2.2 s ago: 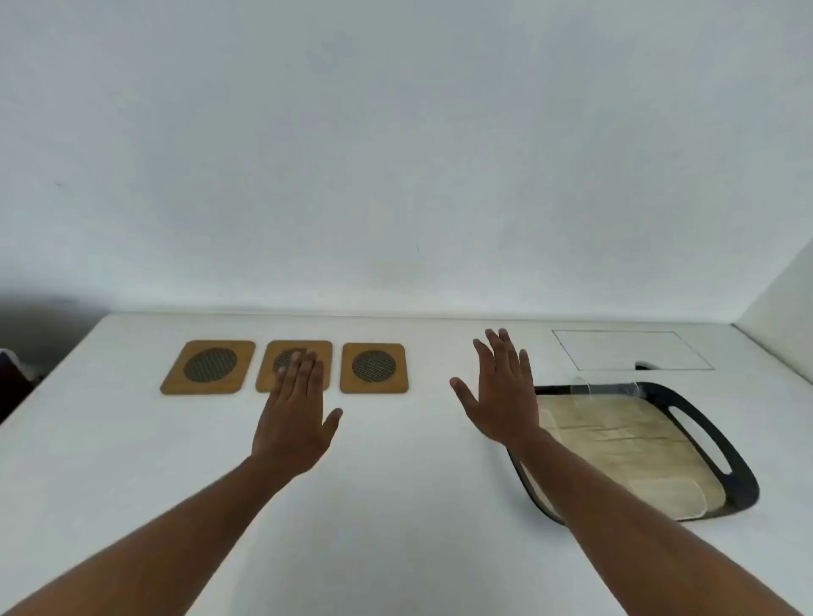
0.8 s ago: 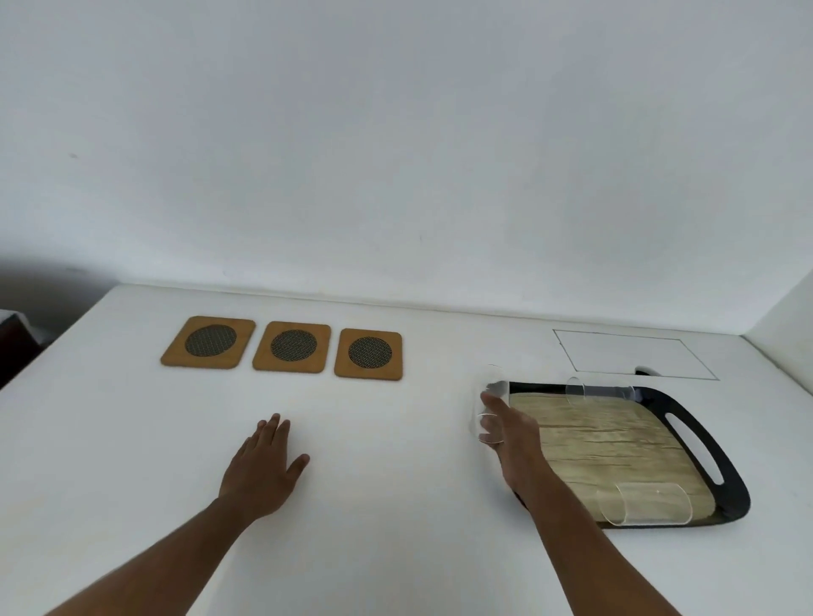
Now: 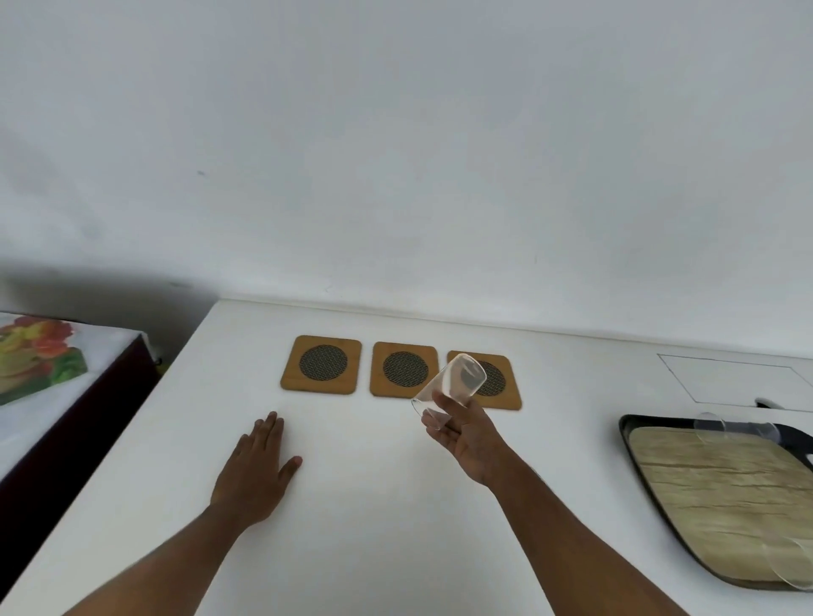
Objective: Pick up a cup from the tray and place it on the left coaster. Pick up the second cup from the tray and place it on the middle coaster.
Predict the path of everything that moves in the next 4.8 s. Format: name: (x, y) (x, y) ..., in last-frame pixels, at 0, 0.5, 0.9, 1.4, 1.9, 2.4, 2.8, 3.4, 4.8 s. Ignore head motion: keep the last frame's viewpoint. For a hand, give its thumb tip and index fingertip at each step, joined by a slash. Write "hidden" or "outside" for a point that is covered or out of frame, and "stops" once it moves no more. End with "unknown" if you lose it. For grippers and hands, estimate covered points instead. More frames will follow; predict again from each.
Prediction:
clear glass cup: (448, 389) (375, 359) (338, 339) (318, 339) stops
left hand: (299, 452)/(275, 415) (294, 453)/(276, 410) (294, 451)/(276, 409) (294, 450)/(277, 408) (295, 448)/(278, 408) (295, 449)/(278, 410) (294, 448)/(277, 408) (294, 450)/(277, 409) (566, 507)/(519, 460)
right hand: (433, 396)/(441, 394) (347, 372)/(371, 363) (317, 362)/(346, 349) (302, 366)/(328, 345) (304, 374)/(337, 345) (303, 379)/(336, 351) (301, 359)/(339, 349) (304, 362)/(345, 345) (725, 438)/(726, 465)

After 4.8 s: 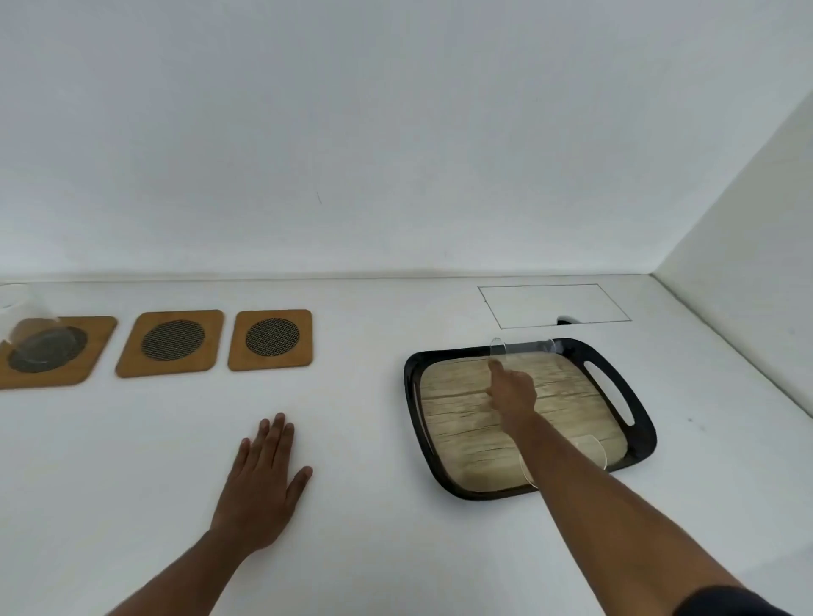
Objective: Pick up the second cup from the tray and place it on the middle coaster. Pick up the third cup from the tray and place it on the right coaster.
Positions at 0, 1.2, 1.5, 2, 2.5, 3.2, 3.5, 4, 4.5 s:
clear glass cup: (523, 352) (402, 348) (289, 361) (151, 330) (159, 314) stops
left hand: (305, 465)/(283, 421) (298, 469)/(283, 422) (196, 470)/(174, 425) (74, 481)/(62, 433) (74, 479)/(57, 430) (74, 479)/(57, 429) (73, 480)/(58, 430) (83, 478)/(69, 433) (291, 486)/(279, 436)
right hand: (492, 361)/(491, 387) (379, 370)/(391, 382) (259, 400)/(297, 380) (126, 366)/(173, 345) (137, 340)/(175, 322) (139, 342)/(178, 321) (139, 346)/(189, 318) (195, 382)/(239, 362) (418, 398)/(438, 387)

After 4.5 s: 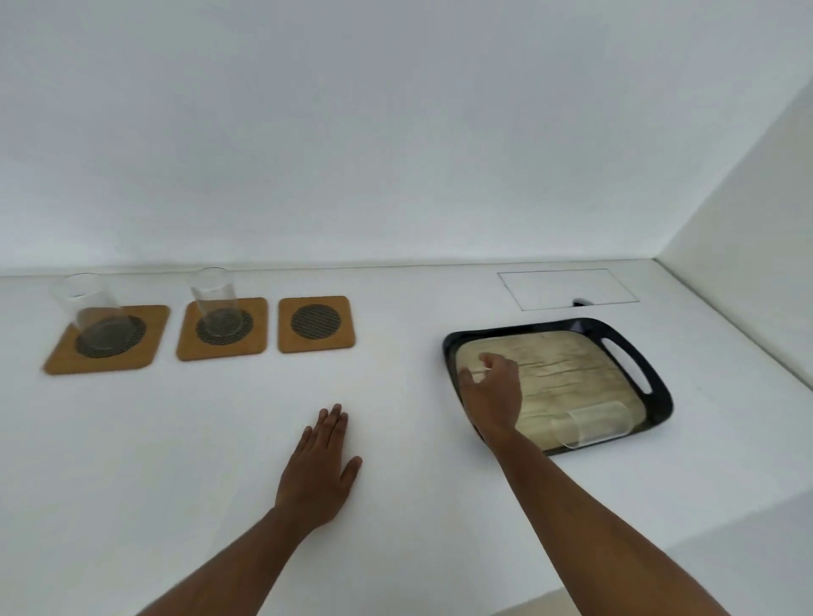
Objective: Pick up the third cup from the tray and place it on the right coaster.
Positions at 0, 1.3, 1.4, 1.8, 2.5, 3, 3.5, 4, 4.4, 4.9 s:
clear glass cup: (593, 424) (503, 366) (481, 364) (403, 366) (318, 350) (325, 301) (313, 293) stops
left hand: (355, 452)/(339, 408) (458, 398)/(437, 381) (458, 387)/(458, 392) (411, 395)/(413, 404) (323, 389)/(304, 357) (245, 403)/(215, 371) stops
right hand: (463, 370)/(479, 361) (480, 384)/(490, 365) (457, 385)/(472, 349) (396, 398)/(409, 328) (305, 395)/(326, 364) (308, 334)/(329, 313) (300, 323)/(320, 304) (299, 328)/(323, 313) (300, 329)/(324, 311) (310, 336)/(340, 309)

